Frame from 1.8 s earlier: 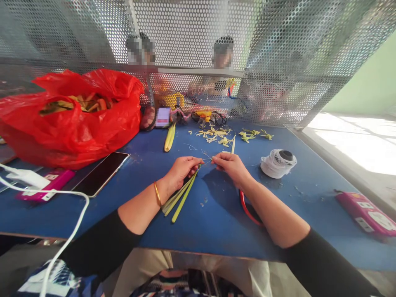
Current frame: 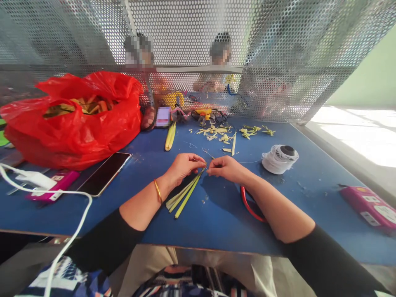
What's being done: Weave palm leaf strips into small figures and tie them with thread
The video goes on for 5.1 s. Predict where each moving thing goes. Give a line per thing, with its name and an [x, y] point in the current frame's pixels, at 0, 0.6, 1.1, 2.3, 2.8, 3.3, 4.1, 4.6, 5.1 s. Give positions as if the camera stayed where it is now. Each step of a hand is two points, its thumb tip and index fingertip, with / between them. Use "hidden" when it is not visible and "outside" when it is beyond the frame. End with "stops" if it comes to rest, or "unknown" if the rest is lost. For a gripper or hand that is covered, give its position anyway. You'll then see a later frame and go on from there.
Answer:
bunch of green palm leaf strips: [187, 190] [188, 193] [185, 193] [187, 185] [185, 181] [188, 188] [194, 184] [189, 170] [185, 160]
red and yellow scissors: [247, 200] [247, 200] [247, 200] [247, 200] [247, 200] [247, 200] [247, 200] [247, 200] [249, 187]
piece of thin white thread: [206, 166] [205, 164] [203, 163] [206, 163] [196, 155] [203, 164] [208, 154] [204, 159] [200, 164]
left hand: [208, 165]/[204, 165] [203, 168]/[205, 168] [200, 167]/[204, 166] [201, 160]/[203, 161] [190, 159]/[191, 163] [201, 159]/[196, 162] [219, 173]/[213, 169] [210, 158]/[199, 162] [205, 157]/[198, 158]
right hand: [206, 172]/[209, 175] [204, 172]/[201, 166] [204, 172]/[200, 164] [208, 165]/[208, 167] [209, 166]/[211, 169] [207, 167]/[208, 170] [208, 155]/[210, 162] [204, 161]/[205, 166] [256, 197]/[255, 189]

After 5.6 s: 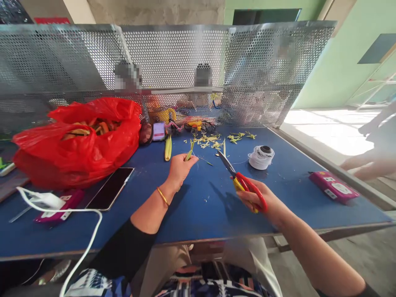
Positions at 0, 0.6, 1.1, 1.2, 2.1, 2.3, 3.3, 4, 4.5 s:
bunch of green palm leaf strips: [187, 158] [187, 156] [190, 157] [190, 158] [185, 164] [187, 162] [197, 168] [205, 149] [208, 147]
red and yellow scissors: [239, 179] [216, 186] [216, 180] [216, 181] [219, 186] stops
piece of thin white thread: [198, 163] [194, 161] [197, 162] [197, 163] [195, 165] [198, 157] hidden hidden [182, 153]
left hand: [197, 158]/[196, 162] [192, 157]/[189, 165] [193, 160]/[190, 168] [194, 160]/[190, 168] [200, 157]/[195, 158] [204, 152]/[198, 155] [197, 153]/[202, 157] [215, 166]/[215, 170] [214, 160]/[216, 169]
right hand: [233, 192]/[229, 184] [228, 174]/[209, 187] [221, 169]/[207, 184] [220, 168]/[206, 183] [217, 186]/[221, 185] [198, 160]/[201, 163] [201, 161]/[198, 166] [209, 158]/[212, 160] [208, 154]/[212, 153]

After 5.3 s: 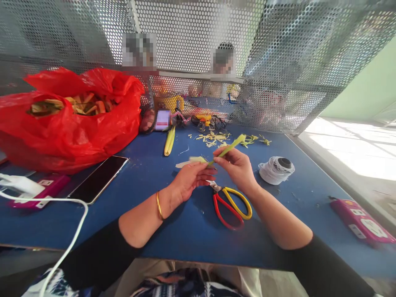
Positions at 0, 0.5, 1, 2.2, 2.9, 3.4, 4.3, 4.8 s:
bunch of green palm leaf strips: [214, 159] [203, 156] [207, 158] [211, 159] [205, 164] [208, 170] [208, 168] [213, 172]
left hand: [210, 162]/[213, 167] [202, 154]/[202, 157] [206, 157]/[206, 160] [209, 161]/[213, 167] [204, 161]/[208, 164] [211, 165]/[215, 168] [211, 163]/[215, 163] [218, 178]/[223, 176]
right hand: [214, 158]/[215, 156] [237, 142]/[234, 142] [238, 141]/[244, 145] [217, 157]/[218, 158] [204, 175]/[199, 179] [213, 156]/[216, 160] [214, 152]/[218, 166] [212, 162]/[215, 165]

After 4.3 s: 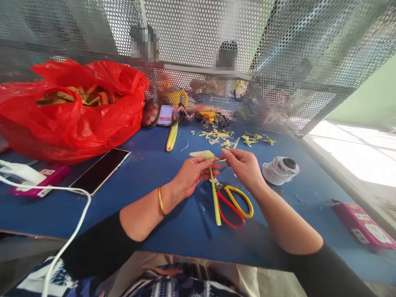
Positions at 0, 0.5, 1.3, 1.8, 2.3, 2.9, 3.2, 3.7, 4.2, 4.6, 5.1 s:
bunch of green palm leaf strips: [211, 165] [216, 169] [209, 173] [205, 165] [206, 167] [204, 165] [209, 172] [216, 176] [199, 163] [200, 160] [202, 158]
left hand: [215, 160]/[219, 161] [221, 176]/[226, 174] [211, 165]/[216, 167] [211, 155]/[214, 152] [211, 160]/[212, 156] [210, 158]/[211, 153] [216, 163]/[220, 162] [222, 173]/[225, 173] [202, 156]/[209, 150] [202, 154]/[209, 146] [202, 154]/[209, 147]
right hand: [218, 148]/[221, 163] [216, 158]/[219, 163] [212, 176]/[206, 171] [214, 169]/[219, 165] [221, 163]/[219, 168] [221, 165]/[218, 169] [224, 153]/[221, 157] [215, 161]/[221, 165] [213, 169]/[210, 174] [207, 173]/[203, 177] [209, 170]/[205, 176]

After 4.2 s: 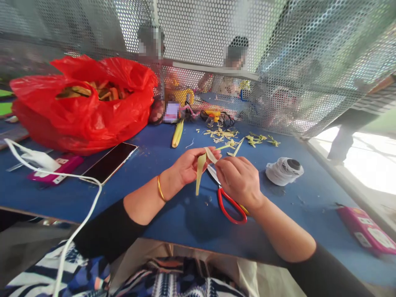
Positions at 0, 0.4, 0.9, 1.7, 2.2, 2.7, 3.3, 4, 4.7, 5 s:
bunch of green palm leaf strips: [204, 159] [205, 156] [208, 154] [216, 162] [218, 166] [213, 157] [209, 157] [225, 165] [224, 172] [215, 163]
left hand: [207, 153]/[214, 148] [208, 151]/[214, 144] [207, 151]/[214, 144] [213, 160]/[224, 154] [218, 164]/[225, 161] [212, 154]/[213, 148] [210, 152]/[218, 150] [221, 166]/[229, 161] [236, 178]/[230, 176] [225, 159]/[226, 166]
right hand: [218, 165]/[215, 170] [212, 168]/[207, 173] [214, 166]/[209, 172] [226, 150]/[227, 154] [228, 147]/[231, 153] [217, 160]/[220, 164] [217, 159]/[216, 171] [232, 144]/[231, 153] [226, 148]/[228, 159] [226, 144]/[225, 156]

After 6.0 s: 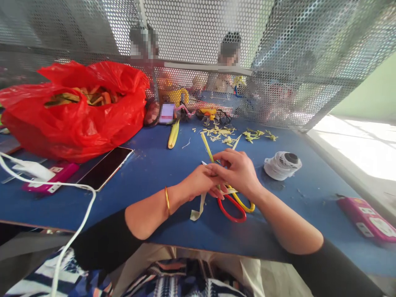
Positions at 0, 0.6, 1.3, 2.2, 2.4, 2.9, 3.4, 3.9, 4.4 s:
bunch of green palm leaf strips: [210, 160] [198, 152] [209, 155] [204, 151] [202, 152] [213, 163] [216, 158] [216, 156] [208, 153]
left hand: [235, 179]/[229, 185] [200, 147]/[206, 146] [208, 152]/[214, 154] [202, 145]/[210, 148] [203, 146]/[208, 149] [218, 162]/[220, 171] [222, 157]/[215, 163] [225, 163]/[220, 165] [216, 154]/[214, 158]
right hand: [209, 162]/[213, 165] [209, 169]/[205, 173] [219, 155]/[216, 158] [215, 157]/[218, 155] [214, 164]/[208, 158] [219, 155]/[217, 162] [221, 153]/[223, 162] [220, 152]/[222, 161] [217, 164]/[212, 162]

